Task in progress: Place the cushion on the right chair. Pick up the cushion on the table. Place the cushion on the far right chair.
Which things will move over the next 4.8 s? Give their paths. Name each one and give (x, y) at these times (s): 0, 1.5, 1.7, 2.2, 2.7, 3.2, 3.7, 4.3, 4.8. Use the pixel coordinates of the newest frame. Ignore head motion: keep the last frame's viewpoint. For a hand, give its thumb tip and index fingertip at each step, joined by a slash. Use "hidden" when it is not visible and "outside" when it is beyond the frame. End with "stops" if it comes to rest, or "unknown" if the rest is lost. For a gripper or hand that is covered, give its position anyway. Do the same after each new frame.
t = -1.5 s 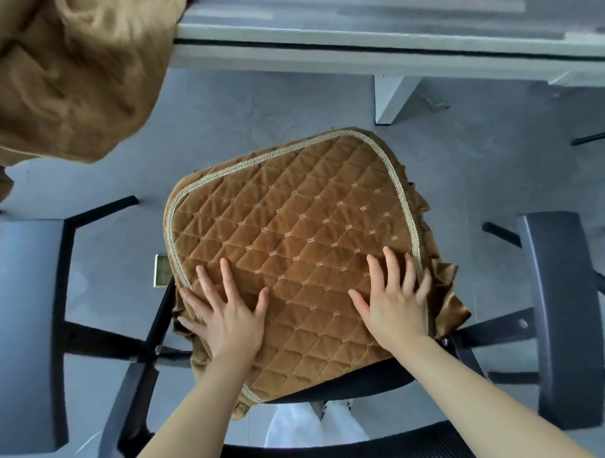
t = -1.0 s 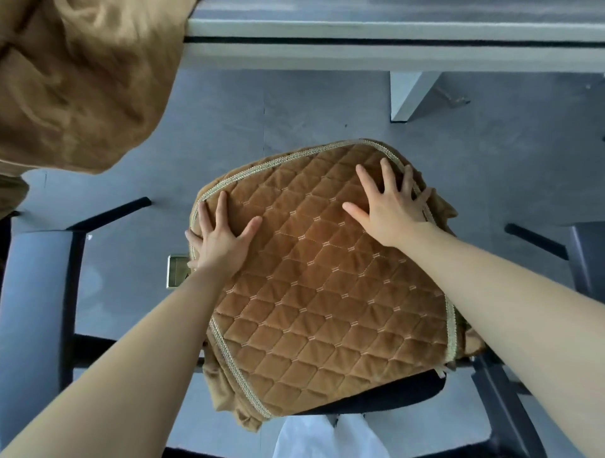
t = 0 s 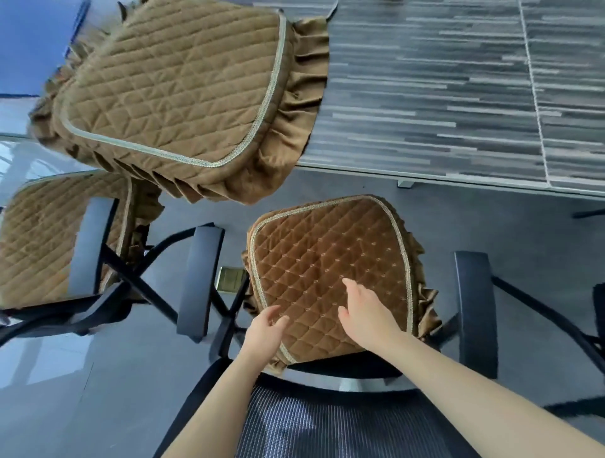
brown quilted seat cushion: (180, 90) (157, 75) (147, 69) (94, 46) (234, 253) hidden hidden hidden hidden
left hand: (287, 316)/(281, 306) (63, 80)/(41, 91) (46, 63)/(35, 73) outside outside outside outside outside outside
right hand: (339, 302)/(346, 275) (229, 112)/(255, 121) (234, 101)/(258, 95) (229, 84)/(250, 66) (498, 428)/(540, 388) unknown

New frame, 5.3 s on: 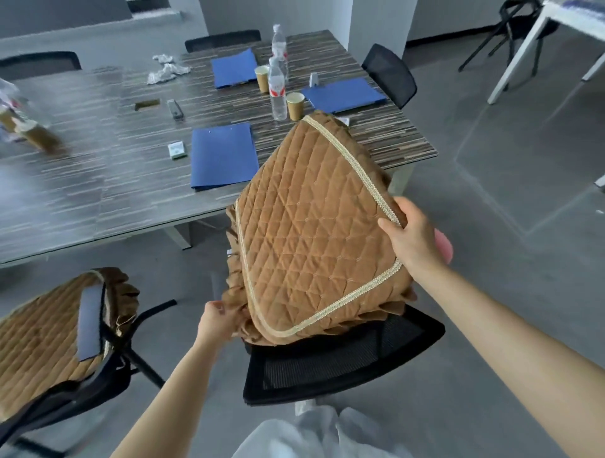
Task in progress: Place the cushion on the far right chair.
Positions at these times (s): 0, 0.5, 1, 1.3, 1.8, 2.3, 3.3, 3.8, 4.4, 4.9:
brown quilted seat cushion: (317, 231) (317, 252) (285, 243) (287, 202) (281, 208) (302, 204) (297, 262) (289, 275) stops
left hand: (242, 311)/(229, 307) (290, 251)/(286, 229) (249, 234)/(236, 241) (197, 204)/(207, 205) (195, 224)/(194, 224) (238, 250)/(234, 240) (260, 284)/(251, 279) (256, 300)/(251, 306) (262, 296)/(245, 296) (278, 304)/(260, 291)
right hand: (382, 218)/(385, 199) (342, 233)/(327, 221) (334, 220)/(340, 219) (367, 204)/(382, 215) (365, 205)/(368, 195) (365, 195)/(375, 186) (345, 237)/(344, 232) (340, 257)/(352, 254) (340, 257)/(347, 251) (337, 280)/(338, 265)

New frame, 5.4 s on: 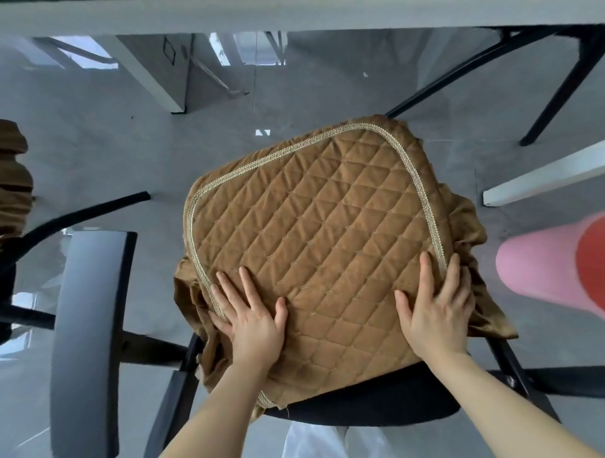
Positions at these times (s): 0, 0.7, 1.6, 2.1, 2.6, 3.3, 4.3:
brown quilted seat cushion: (317, 260) (327, 270) (336, 285) (340, 321) (337, 322) (342, 331) (329, 320)
left hand: (280, 297)/(237, 269) (232, 215)/(200, 201) (250, 229)/(192, 219) (264, 267)/(216, 242) (227, 252)/(218, 264) (241, 237)/(228, 224) (241, 208)/(233, 208)
right hand: (400, 291)/(427, 260) (374, 187)/(386, 157) (396, 223)/(459, 182) (425, 290)/(492, 260) (463, 246)/(485, 236) (450, 230)/(464, 202) (438, 222)/(447, 197)

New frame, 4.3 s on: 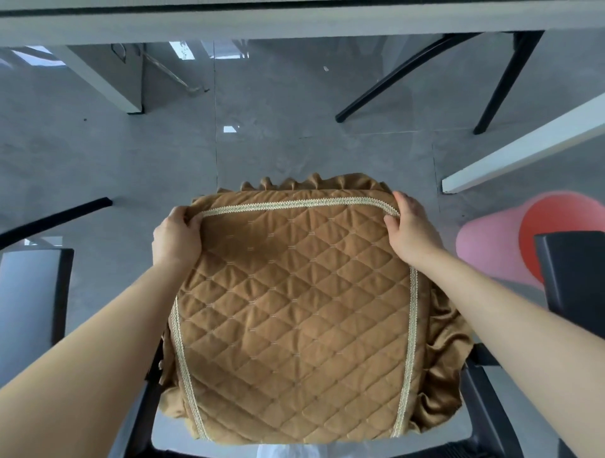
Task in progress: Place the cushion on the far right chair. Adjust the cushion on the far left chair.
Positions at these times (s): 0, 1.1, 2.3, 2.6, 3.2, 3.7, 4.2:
brown quilted seat cushion: (301, 314) (326, 245) (326, 245) (326, 245) (326, 245) (326, 245) hidden
left hand: (195, 213)/(189, 213) outside unknown
right hand: (388, 215)/(396, 190) outside unknown

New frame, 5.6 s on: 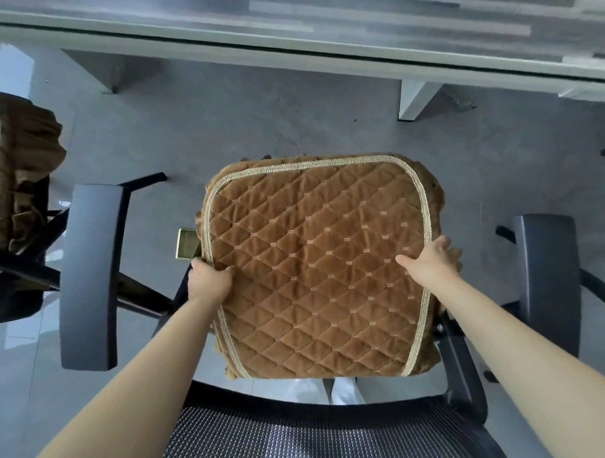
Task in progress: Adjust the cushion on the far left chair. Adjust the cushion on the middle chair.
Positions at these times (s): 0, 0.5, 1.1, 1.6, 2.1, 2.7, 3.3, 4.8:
brown quilted seat cushion: (320, 267) (320, 282) (322, 292) (322, 292) (319, 286) (290, 222) stops
left hand: (234, 265)/(205, 263) (231, 236)/(198, 221) (239, 227)/(216, 223) (232, 228)/(231, 222) (231, 214)/(217, 205) (243, 290)/(224, 264) unknown
right hand: (398, 258)/(442, 246) (404, 221)/(437, 194) (399, 213)/(426, 202) (399, 211)/(426, 203) (406, 207)/(426, 200) (392, 258)/(413, 232) unknown

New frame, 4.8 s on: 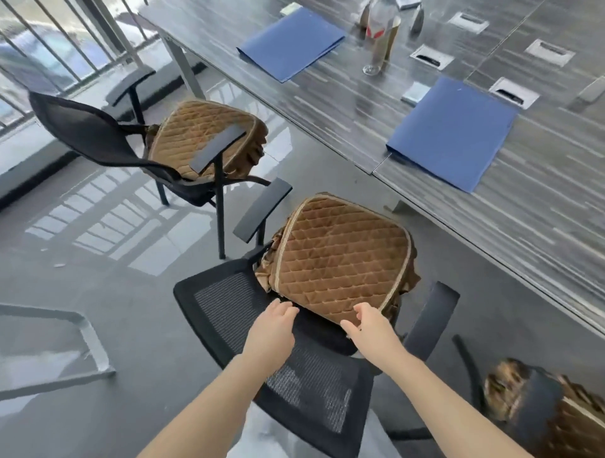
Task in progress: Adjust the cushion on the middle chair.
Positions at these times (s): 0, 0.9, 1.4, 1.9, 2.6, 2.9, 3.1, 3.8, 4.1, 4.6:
brown quilted seat cushion: (340, 257) (339, 251) (340, 253) (333, 265) (333, 268) (340, 271) (336, 273) (338, 266) stops
left hand: (288, 324)/(297, 300) (290, 291)/(317, 275) (291, 290)/(318, 274) (293, 294)/(301, 291) (305, 218)/(293, 223) (310, 222)/(300, 220) (302, 229)/(294, 225) (304, 221)/(296, 220) (299, 227)/(291, 228) (297, 243)/(294, 226)
right hand: (342, 319)/(354, 305) (336, 320)/(344, 284) (348, 332)/(344, 296) (336, 334)/(335, 319) (385, 265)/(415, 270) (392, 277)/(420, 284) (387, 285)/(417, 287) (390, 274)/(411, 281) (387, 282)/(409, 290) (384, 288)/(405, 289)

